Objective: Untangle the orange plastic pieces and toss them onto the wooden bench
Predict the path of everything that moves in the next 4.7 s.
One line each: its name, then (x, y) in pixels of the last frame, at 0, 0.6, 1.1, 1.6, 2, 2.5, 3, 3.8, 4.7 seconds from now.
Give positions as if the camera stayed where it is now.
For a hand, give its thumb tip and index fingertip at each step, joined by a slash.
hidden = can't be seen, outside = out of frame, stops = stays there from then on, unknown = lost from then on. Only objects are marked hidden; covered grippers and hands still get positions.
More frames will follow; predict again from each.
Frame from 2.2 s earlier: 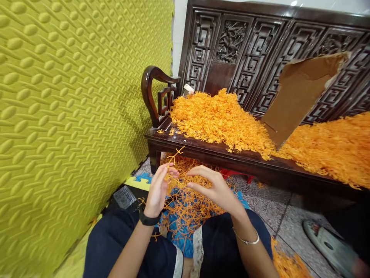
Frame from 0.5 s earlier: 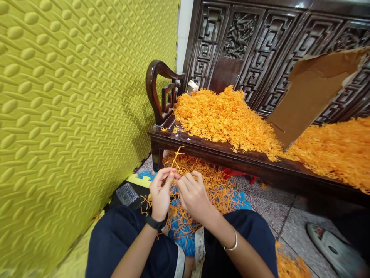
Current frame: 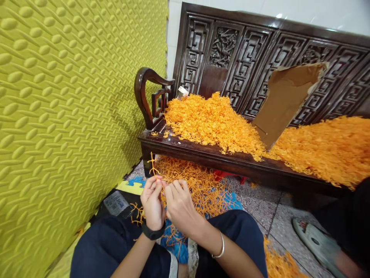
tangled orange plastic sprig: (155, 173) (140, 177) (150, 181) (150, 190) (160, 183) (175, 184) (159, 177) (179, 177) (196, 198)
left hand: (166, 180)/(161, 179) (148, 168)/(147, 167) (149, 168)/(151, 170) (154, 171)/(155, 169) (155, 170)/(159, 167) (161, 171)/(180, 190) (171, 179)/(174, 168) (184, 186)/(175, 193) (205, 205)/(205, 214)
right hand: (167, 194)/(163, 197) (209, 148)/(208, 143) (208, 148)/(206, 145) (165, 202)/(162, 196) (178, 187)/(179, 189) (191, 180)/(186, 180) (177, 191)/(177, 186) (198, 172)/(195, 173) (225, 165)/(223, 165)

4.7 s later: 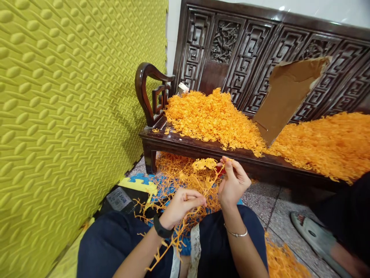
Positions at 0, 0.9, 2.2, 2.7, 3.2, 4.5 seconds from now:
tangled orange plastic sprig: (198, 193) (174, 185) (187, 174) (181, 188) (187, 184) (197, 183)
small orange plastic piece: (227, 161) (234, 84) hidden hidden hidden hidden
left hand: (207, 200)/(206, 208) (193, 190)/(193, 198) (177, 186)/(190, 179) (167, 179)/(184, 211) (189, 202)/(191, 196) (197, 183)/(201, 197)
right hand: (226, 161)/(224, 160) (226, 99)/(236, 81) (200, 166)/(200, 159) (199, 167)/(197, 162) (196, 172)/(196, 168) (222, 156)/(221, 155)

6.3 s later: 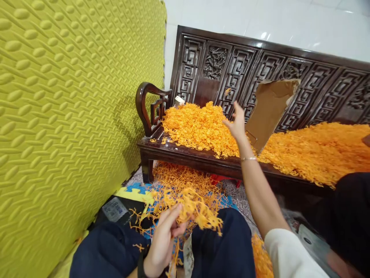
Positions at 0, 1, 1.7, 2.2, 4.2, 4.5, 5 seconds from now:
tangled orange plastic sprig: (191, 208) (167, 204) (174, 215) (157, 199) (168, 205) (152, 197) (156, 197)
left hand: (183, 208)/(180, 227) (175, 201)/(174, 218) (180, 209)/(181, 224) (164, 193)/(170, 207) (162, 198)/(167, 212) (154, 191)/(161, 201) (160, 192)/(164, 210)

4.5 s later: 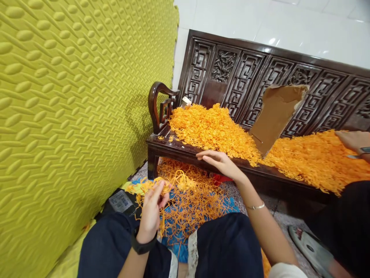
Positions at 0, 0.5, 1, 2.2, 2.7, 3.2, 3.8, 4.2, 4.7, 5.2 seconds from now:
tangled orange plastic sprig: (163, 187) (166, 187) (198, 205) (177, 195) (167, 183) (173, 188) (177, 188) (180, 189) (202, 190) (194, 199)
small orange plastic piece: hidden hidden hidden hidden hidden hidden hidden hidden (219, 171) (273, 124)
left hand: (165, 181)/(170, 191) (170, 183)/(173, 200) (198, 202)/(205, 216) (181, 192)/(186, 202) (174, 179)/(176, 189) (185, 188)/(181, 203) (187, 194)/(186, 190) (192, 193)/(192, 203) (206, 196)/(208, 212) (209, 199)/(210, 214)
right hand: (204, 158)/(198, 157) (193, 188)/(199, 177) (242, 173)/(239, 177) unknown

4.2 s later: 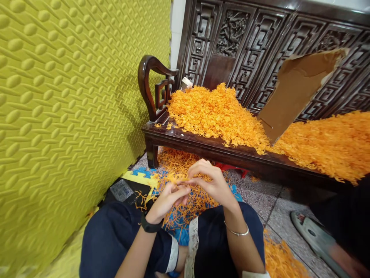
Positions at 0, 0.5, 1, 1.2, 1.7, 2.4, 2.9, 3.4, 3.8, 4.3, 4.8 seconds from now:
tangled orange plastic sprig: (176, 182) (201, 183) (193, 192) (183, 185) (185, 192) (202, 179) (200, 190) (202, 189) (191, 187) (181, 172) (184, 178)
small orange plastic piece: hidden (221, 161) (295, 102) hidden hidden hidden hidden hidden hidden hidden hidden
left hand: (190, 186)/(190, 196) (205, 189)/(207, 206) (209, 192)/(210, 206) (198, 185)/(200, 199) (196, 197)/(191, 204) (200, 183)/(193, 199) (206, 189)/(205, 181) (203, 194)/(209, 188) (188, 190)/(195, 190) (185, 177)/(187, 175) (189, 177)/(191, 183)
right hand: (190, 177)/(191, 179) (233, 158)/(237, 159) (253, 124)/(257, 115) (218, 145)/(215, 144) (190, 195)/(181, 182) (213, 160)/(213, 163) (291, 158)/(302, 165) unknown

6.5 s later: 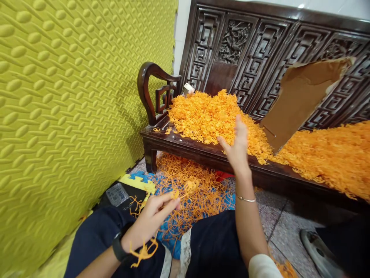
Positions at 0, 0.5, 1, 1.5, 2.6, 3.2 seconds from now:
tangled orange plastic sprig: (175, 199) (164, 187) (173, 204) (175, 198) (167, 195) (171, 201)
left hand: (179, 201)/(177, 215) (176, 180)/(168, 194) (183, 192)/(169, 207) (184, 190)/(175, 206) (167, 192)/(162, 208) (177, 193)/(168, 212)
right hand: (215, 141)/(226, 124) (185, 176)/(180, 160) (246, 155)/(248, 157) (219, 157)/(235, 136) (175, 192)/(171, 176) (186, 173)/(186, 174)

